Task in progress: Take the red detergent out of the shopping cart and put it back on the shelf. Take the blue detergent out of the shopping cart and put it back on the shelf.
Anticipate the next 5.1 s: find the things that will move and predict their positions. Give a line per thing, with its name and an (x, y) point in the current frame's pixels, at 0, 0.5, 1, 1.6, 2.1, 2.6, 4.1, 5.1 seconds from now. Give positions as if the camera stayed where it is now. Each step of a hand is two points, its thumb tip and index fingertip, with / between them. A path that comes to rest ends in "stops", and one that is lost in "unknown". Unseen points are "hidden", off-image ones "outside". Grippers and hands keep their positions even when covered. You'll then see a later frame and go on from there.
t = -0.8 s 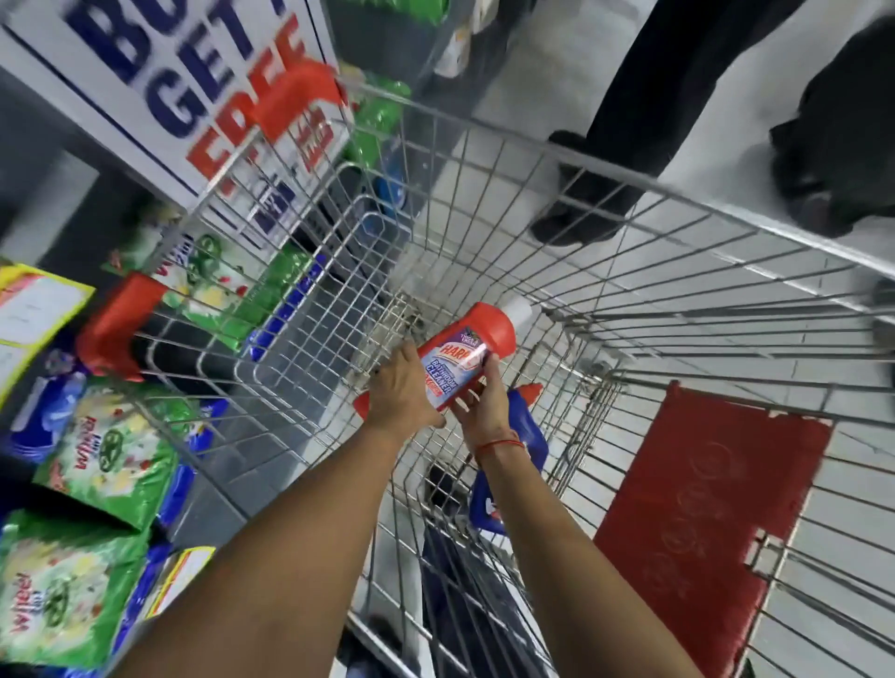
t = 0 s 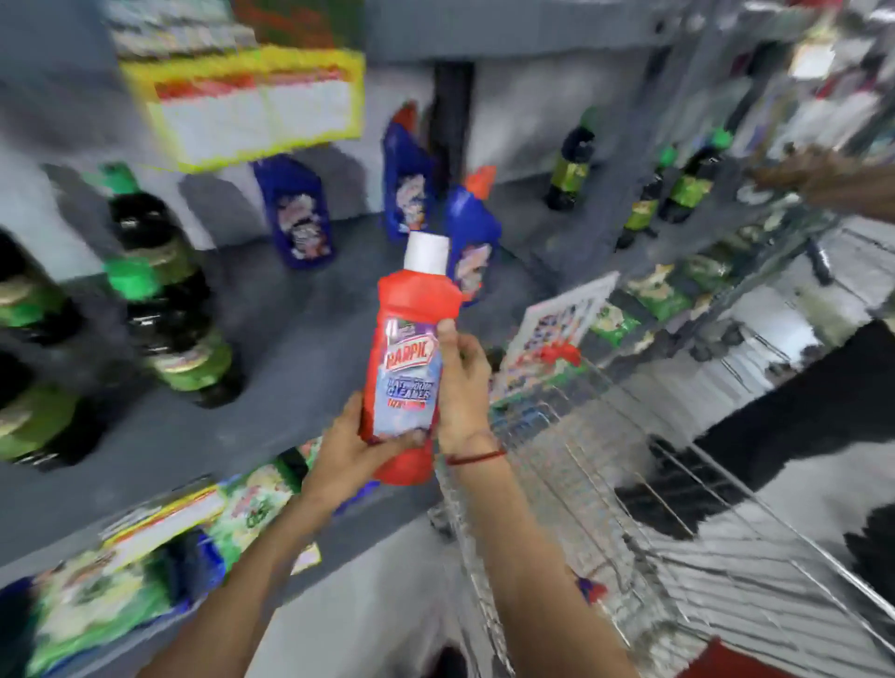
red Harpic bottle: (411, 370) outside outside outside hidden hidden hidden hidden
blue Harpic bottle: (587, 590) (587, 590) (587, 590) (587, 590) (587, 590) (579, 629) (452, 330) (356, 294)
left hand: (423, 439)/(401, 398) outside outside outside (433, 475)/(433, 451) (586, 611)/(564, 588) (437, 387)/(421, 323) (373, 355)/(343, 325)
right hand: (437, 327)/(434, 348) outside outside outside (496, 439)/(485, 436) (605, 621)/(598, 646) (475, 337)/(475, 323) (439, 304)/(496, 284)

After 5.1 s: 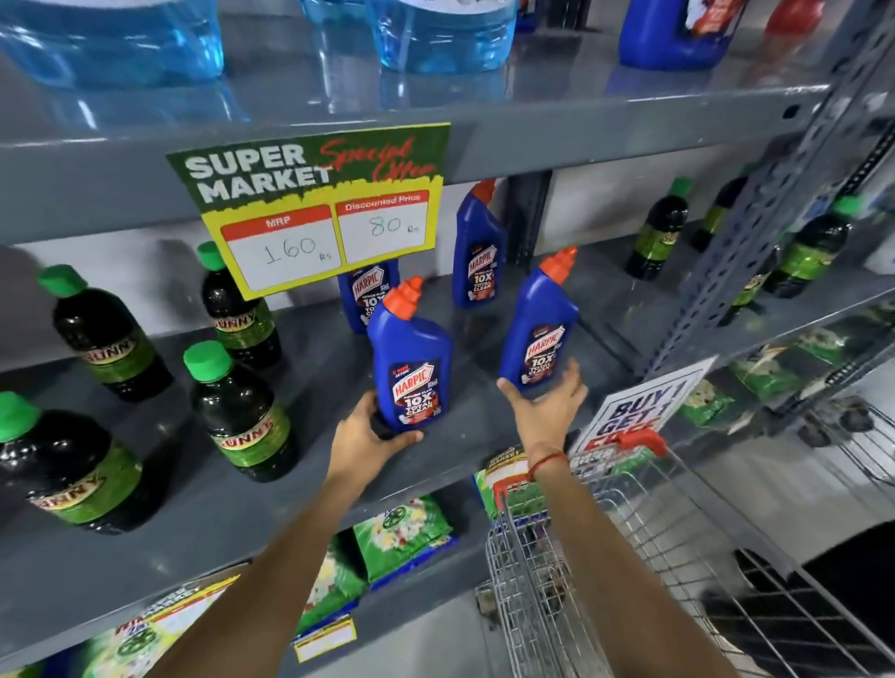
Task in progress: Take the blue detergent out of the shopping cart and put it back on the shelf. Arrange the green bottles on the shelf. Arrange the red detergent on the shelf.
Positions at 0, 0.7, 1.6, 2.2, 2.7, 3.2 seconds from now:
dark bottle with green cap and label: (242, 417) (242, 417) (242, 417) (251, 416) (222, 424) (222, 424)
left hand: (423, 436)/(394, 399) (421, 433)/(400, 406) (144, 533)/(49, 535) (133, 528)/(52, 501) outside outside
right hand: (497, 383)/(561, 363) (493, 375)/(557, 350) (241, 495)/(311, 423) (235, 482)/(289, 430) outside outside

